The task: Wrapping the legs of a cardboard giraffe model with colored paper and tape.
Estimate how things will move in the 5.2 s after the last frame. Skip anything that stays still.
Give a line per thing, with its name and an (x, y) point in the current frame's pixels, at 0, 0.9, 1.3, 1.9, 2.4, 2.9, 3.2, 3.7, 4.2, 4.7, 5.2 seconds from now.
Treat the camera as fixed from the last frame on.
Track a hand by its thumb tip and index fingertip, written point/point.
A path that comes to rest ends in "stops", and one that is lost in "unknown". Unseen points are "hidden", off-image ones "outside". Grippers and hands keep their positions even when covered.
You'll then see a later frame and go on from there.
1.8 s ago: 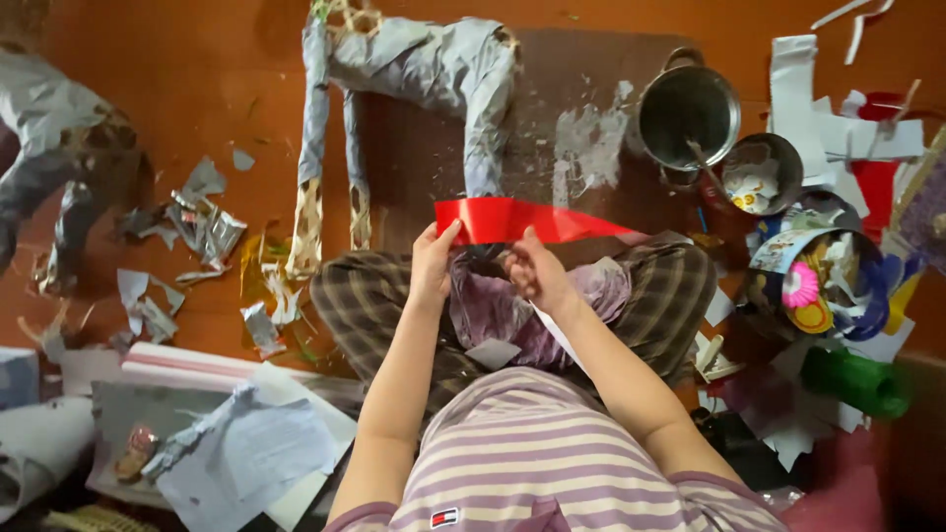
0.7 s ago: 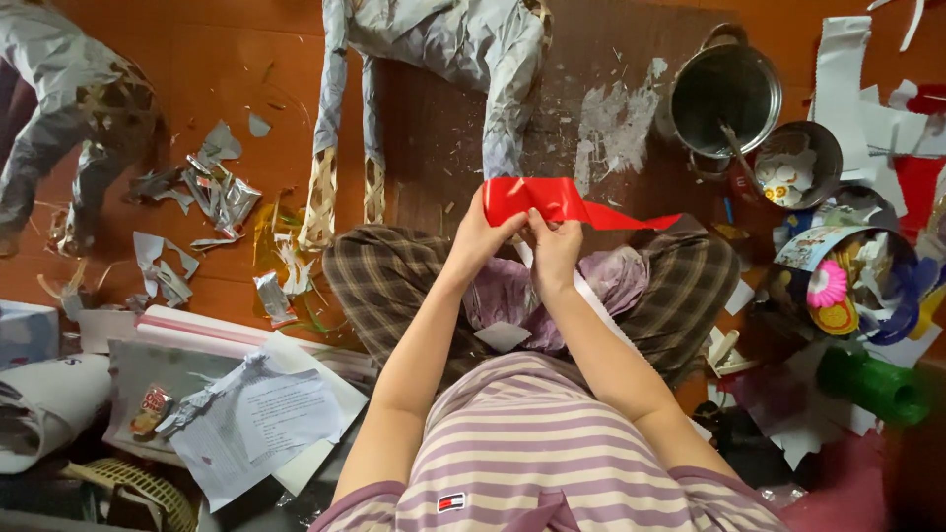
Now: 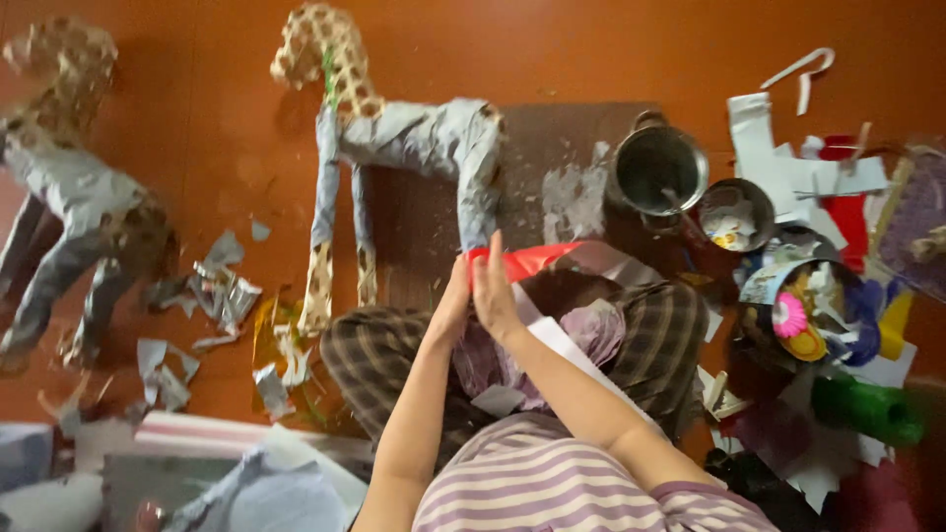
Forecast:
paper-covered woven giraffe model: (402, 140) (405, 130) (384, 135) (382, 143) (383, 141) (391, 142) (389, 142) (408, 158) (402, 130) (398, 128) (394, 131)
red paper strip with white back: (540, 259) (455, 266) (441, 175) (515, 254) (520, 253) (510, 251) (495, 257) (437, 178) (503, 222) (495, 226) (464, 252)
left hand: (467, 258)/(480, 250) (436, 258)/(378, 240) (508, 202)/(515, 178) (478, 269)/(444, 248) (478, 274)/(452, 258) (474, 271)/(456, 253) (473, 268)/(421, 235) (488, 181)/(480, 142) (485, 225)/(481, 222) (478, 240)/(440, 220) (482, 258)/(436, 224)
right hand: (476, 256)/(499, 230) (465, 248)/(462, 242) (468, 247)/(487, 235) (482, 258)/(479, 258) (495, 278)/(490, 270) (452, 243)/(453, 258) (456, 234)/(444, 241) (463, 258)/(460, 236) (507, 220)/(505, 216) (476, 231)/(474, 230) (458, 218)/(446, 219)

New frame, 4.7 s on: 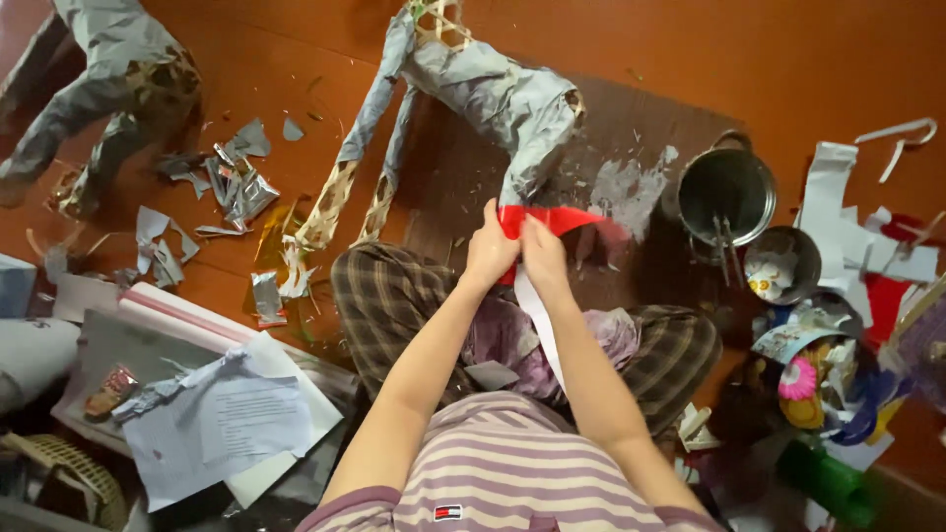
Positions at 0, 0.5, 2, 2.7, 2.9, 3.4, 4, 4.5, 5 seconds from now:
red paper strip with white back: (544, 222) (506, 240) (519, 209) (535, 195) (538, 192) (517, 203) (516, 214) stops
left hand: (522, 231)/(488, 197) (525, 253)/(487, 203) (524, 223)/(491, 177) (531, 220)/(530, 201) (532, 221)/(530, 212) (529, 220)/(507, 182) (522, 223)/(505, 187) (526, 226)/(509, 190) (527, 233)/(508, 203)
right hand: (524, 222)/(521, 219) (511, 203)/(497, 200) (536, 195)/(514, 194) (564, 190)/(531, 175) (547, 198)/(544, 191) (543, 176)/(537, 181) (531, 172)/(543, 169) (534, 166)/(534, 168) (549, 153)/(531, 166)

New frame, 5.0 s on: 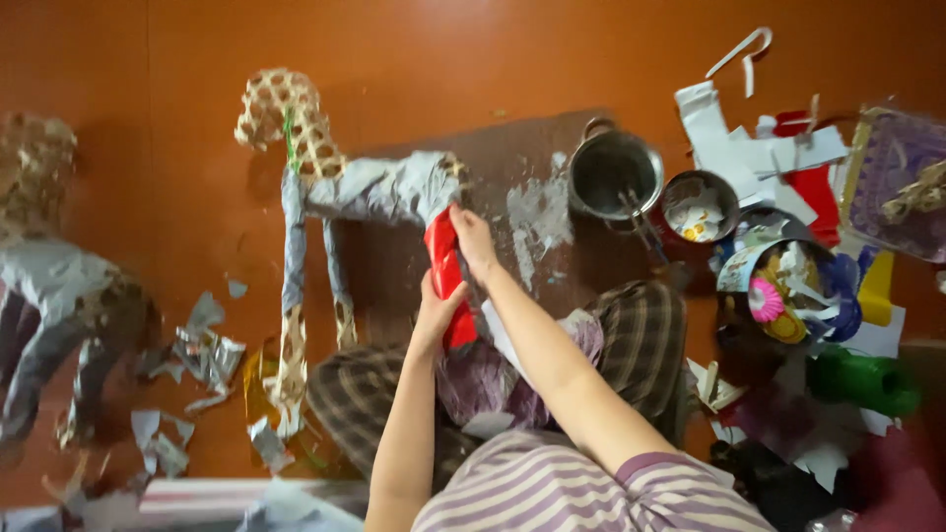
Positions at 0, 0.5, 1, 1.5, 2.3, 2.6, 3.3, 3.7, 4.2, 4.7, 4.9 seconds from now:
paper-covered woven giraffe model: (370, 189) (353, 197) (372, 189) (447, 154) (444, 164) (447, 166) stops
red paper strip with white back: (448, 269) (443, 277) (449, 248) (548, 215) stops
black paper sheet: hidden hidden hidden hidden (780, 507) (780, 507) (772, 506) (775, 504) (753, 492) (600, 369) (607, 405)
black scissors: hidden hidden hidden hidden (740, 496) (717, 513) (687, 424) stops
left hand: (463, 283)/(439, 264) (415, 322)/(397, 305) (277, 353)/(269, 341) (396, 343)/(389, 319) (386, 352)/(383, 344) (389, 356)/(383, 347) (390, 361)/(386, 349) (389, 362)/(384, 351) (390, 364)/(387, 355) (538, 383)/(543, 367) (562, 380)/(568, 348)
right hand: (454, 207)/(446, 224) (464, 219)/(461, 227) (450, 295)/(447, 285) (606, 306)/(611, 287) (737, 479)/(752, 498) (737, 488)/(727, 492) (733, 478)/(741, 484) (725, 465)/(749, 468) (768, 489)/(768, 491) (571, 425)/(582, 427) (530, 455)/(527, 440)

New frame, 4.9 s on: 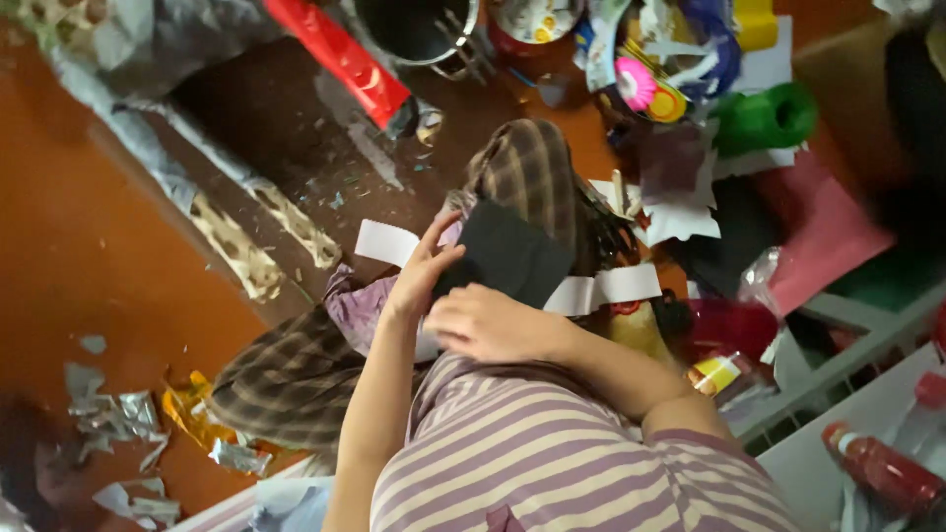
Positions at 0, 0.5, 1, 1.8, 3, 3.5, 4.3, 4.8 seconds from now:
black paper sheet: (510, 254) (505, 255) (525, 231) (547, 209) (393, 258) (370, 265) (332, 283) (322, 281)
small black paper sheet: hidden hidden hidden hidden hidden (380, 228) (351, 172) (351, 172)
left hand: (461, 249)/(457, 210) (460, 244)/(463, 217) (475, 243)/(473, 212) (495, 232)/(490, 194) (399, 280)/(407, 260) (330, 282)/(343, 263) (290, 297)/(310, 275) (287, 301)/(301, 278)
right hand: (442, 348)/(433, 335) (533, 445)/(522, 429) (558, 184)/(564, 179) (591, 156)/(601, 143) (357, 260)/(338, 226) (425, 211)/(392, 197) (349, 243)/(348, 243) (353, 232)/(353, 219)

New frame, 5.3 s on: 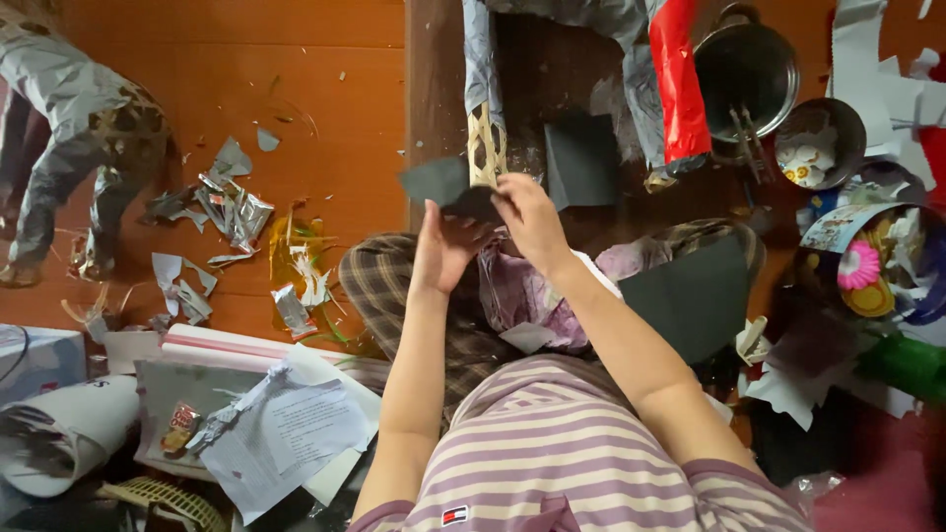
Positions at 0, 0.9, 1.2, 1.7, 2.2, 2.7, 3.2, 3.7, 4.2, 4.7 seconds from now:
paper-covered woven giraffe model: (559, 12) (563, 17) (560, 19) (570, 23) (568, 20) (563, 32) (563, 14) outside outside outside
red paper strip with white back: (594, 275) (594, 275) (594, 275) (594, 275) (594, 275) (594, 275) (569, 279) (602, 246) (853, 115) (805, 238)
black paper sheet: (455, 189) (496, 209) (512, 216) (512, 212) (500, 211) (496, 215) (491, 208) (485, 218) (494, 212) (495, 216)
left hand: (432, 201)/(471, 191) (481, 169)/(470, 159) (508, 183)/(475, 140) (515, 184)/(490, 150) (507, 181)/(489, 155) (503, 183)/(503, 163) (502, 173)/(501, 164) (485, 176)/(483, 180) (485, 169)/(491, 161) (484, 169)/(502, 178)
right hand: (495, 200)/(500, 193) (491, 178)/(500, 179) (536, 169)/(529, 174) (510, 205)/(514, 207) (512, 199)/(510, 191) (506, 182)/(504, 175) (544, 257)/(569, 229) (577, 231)/(573, 200) (792, 54)/(799, 52) (667, 83)/(689, 55)

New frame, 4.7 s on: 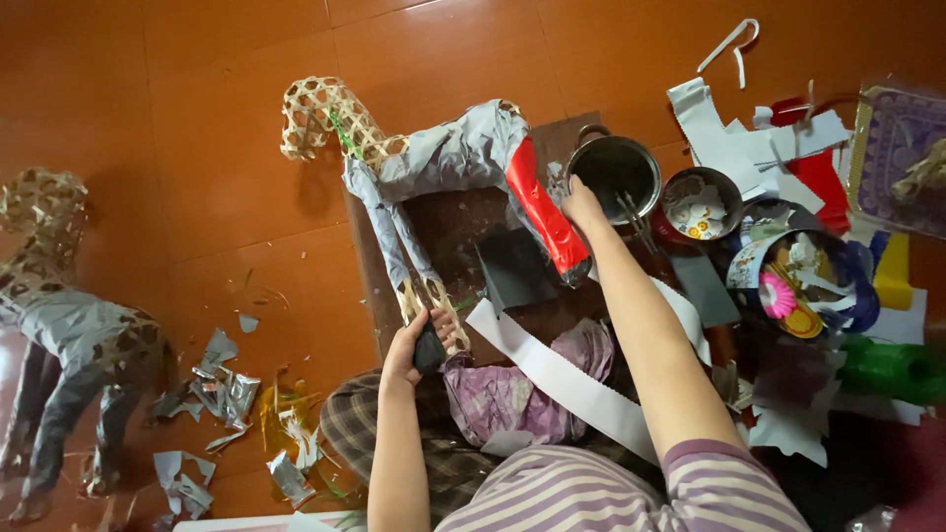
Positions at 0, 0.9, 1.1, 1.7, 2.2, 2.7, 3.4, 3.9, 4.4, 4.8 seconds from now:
paper-covered woven giraffe model: (436, 160) (421, 179) (421, 179) (421, 179) (421, 179) (422, 181) (428, 172) (425, 169) (422, 171) (409, 175)
red paper strip with white back: (673, 299) (506, 340) (509, 337) (487, 287) (505, 311) (512, 310) (548, 330) (486, 318) (371, 350) (315, 270)
black paper sheet: (429, 347) (394, 367) (394, 367) (394, 367) (394, 367) (394, 367) (394, 367) (394, 367) (394, 367) hidden
left hand: (422, 308)/(442, 310) (367, 341)/(397, 341) (405, 336)/(411, 339) (403, 340)/(408, 336) (419, 332)/(413, 331) (453, 330)/(427, 314) (427, 320)/(434, 310) (401, 344)/(368, 323) (444, 345)/(462, 359) (415, 264)/(415, 248)
right hand: (557, 201)/(566, 177) (432, 339)/(402, 335) (427, 347)/(401, 332) (456, 310)/(464, 316) (459, 312)/(450, 304) (463, 312)/(467, 289) (423, 304)/(419, 304) (424, 305)/(420, 301) (428, 318)/(431, 311) (423, 325)/(429, 315)

